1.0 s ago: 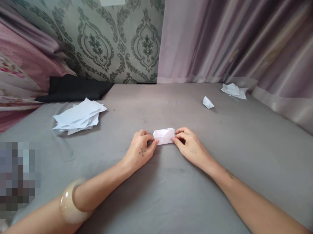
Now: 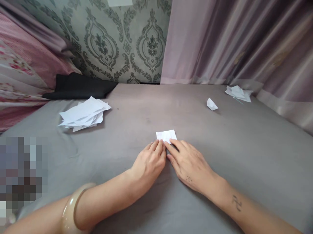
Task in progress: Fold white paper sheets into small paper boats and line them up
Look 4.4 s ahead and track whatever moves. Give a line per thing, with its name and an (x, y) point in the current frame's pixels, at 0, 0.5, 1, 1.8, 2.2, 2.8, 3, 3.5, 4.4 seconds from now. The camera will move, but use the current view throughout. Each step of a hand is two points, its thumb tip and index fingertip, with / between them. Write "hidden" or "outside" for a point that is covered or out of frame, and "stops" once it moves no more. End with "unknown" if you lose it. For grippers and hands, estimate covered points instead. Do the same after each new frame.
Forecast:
left hand: (159, 156)/(166, 147) (152, 146)/(157, 145) (160, 141)/(160, 142) (157, 149)/(163, 148) (160, 148)/(161, 148) (159, 144)/(160, 146) (159, 144)/(160, 147) (160, 144)/(160, 147) (159, 144)/(172, 147)
right hand: (171, 155)/(164, 144) (173, 152)/(174, 144) (180, 144)/(176, 138) (176, 151)/(174, 150) (177, 145)/(175, 150) (177, 144)/(178, 149) (177, 144)/(178, 149) (178, 144)/(178, 149) (183, 146)/(174, 143)

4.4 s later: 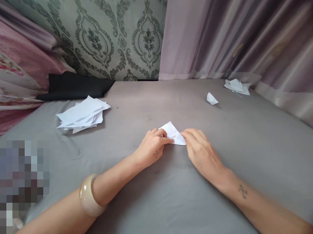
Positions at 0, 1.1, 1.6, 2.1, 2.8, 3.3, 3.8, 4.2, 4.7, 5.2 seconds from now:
white paper sheet with folds: (172, 133) (167, 133) (165, 139) (168, 138) stops
left hand: (163, 141)/(175, 143) (157, 133)/(157, 132) (163, 148)/(165, 148) (159, 149)/(162, 152) (165, 140)/(163, 145) (166, 141)/(163, 144) (165, 139)/(161, 143) (164, 138)/(160, 142) (163, 136)/(160, 141) (165, 138)/(163, 137)
right hand: (187, 141)/(178, 138) (171, 153)/(169, 141) (173, 142)/(169, 143) (179, 148)/(170, 150) (188, 153)/(175, 157) (187, 151)/(171, 151) (188, 153)/(171, 152) (185, 153)/(172, 154) (184, 152)/(171, 155) (180, 150)/(169, 154)

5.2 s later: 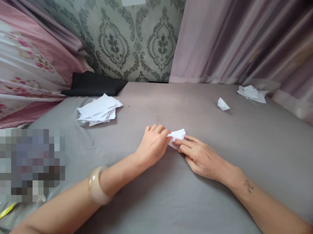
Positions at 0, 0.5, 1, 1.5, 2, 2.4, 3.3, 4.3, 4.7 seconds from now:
left hand: (173, 138)/(171, 138) (191, 175)/(175, 147) (168, 138)/(165, 133) (165, 139)/(161, 137) (164, 136)/(163, 138) (168, 140)/(169, 136) unknown
right hand: (188, 152)/(177, 155) (188, 153)/(177, 154) (183, 152)/(179, 155) (176, 144)/(175, 137) (176, 144)/(174, 126) (175, 145)/(175, 133) (182, 137)/(181, 138) (191, 145)/(184, 148) (180, 137)/(182, 134)

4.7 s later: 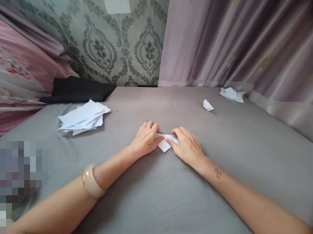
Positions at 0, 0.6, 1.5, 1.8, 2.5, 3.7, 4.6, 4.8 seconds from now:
white paper sheet with folds: (165, 142) (166, 142) (167, 137) stops
left hand: (163, 137)/(159, 133) (163, 138)/(161, 137) (160, 139)/(158, 141) (158, 137)/(155, 141) (158, 136)/(153, 141) (159, 147)/(164, 146) (160, 141)/(155, 144) (161, 140)/(156, 143)
right hand: (169, 139)/(171, 136) (173, 140)/(170, 139) (177, 141)/(175, 144) (177, 137)/(178, 143) (177, 137)/(181, 144) (176, 146)/(166, 141) (188, 138)/(180, 136) (183, 141)/(173, 133)

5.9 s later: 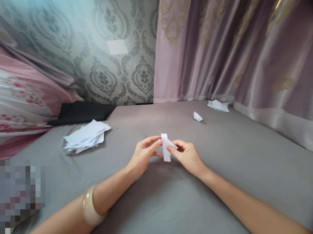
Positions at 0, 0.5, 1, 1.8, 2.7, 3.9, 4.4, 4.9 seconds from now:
right hand: (169, 147)/(166, 147) (171, 145)/(169, 140) (169, 144)/(168, 146) (171, 146)/(165, 145) (169, 145)/(166, 147) (169, 146)/(167, 144) (169, 147)/(162, 141) (166, 145)/(164, 143)

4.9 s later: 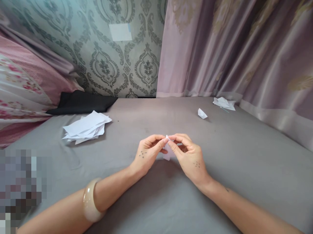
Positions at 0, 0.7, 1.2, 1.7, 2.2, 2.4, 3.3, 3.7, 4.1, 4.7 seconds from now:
white paper sheet with folds: (168, 148) (169, 149) (166, 154) (181, 162) (173, 135) (175, 138) (170, 143) (164, 138) (154, 127) (156, 128)
left hand: (169, 140)/(169, 141) (169, 141)/(169, 140) (168, 137)/(164, 144) (167, 148)/(174, 147) (171, 147)/(168, 155) (173, 151)/(170, 156) (168, 139)/(169, 140) (161, 132)/(162, 134) (152, 126)/(156, 125) (155, 128)/(158, 127)
right hand: (171, 142)/(168, 140) (170, 141)/(166, 143) (166, 143)/(166, 149) (171, 147)/(174, 152) (168, 146)/(167, 146) (171, 142)/(174, 148) (170, 143)/(168, 148) (167, 137)/(168, 133) (160, 135)/(153, 124) (159, 131)/(154, 127)

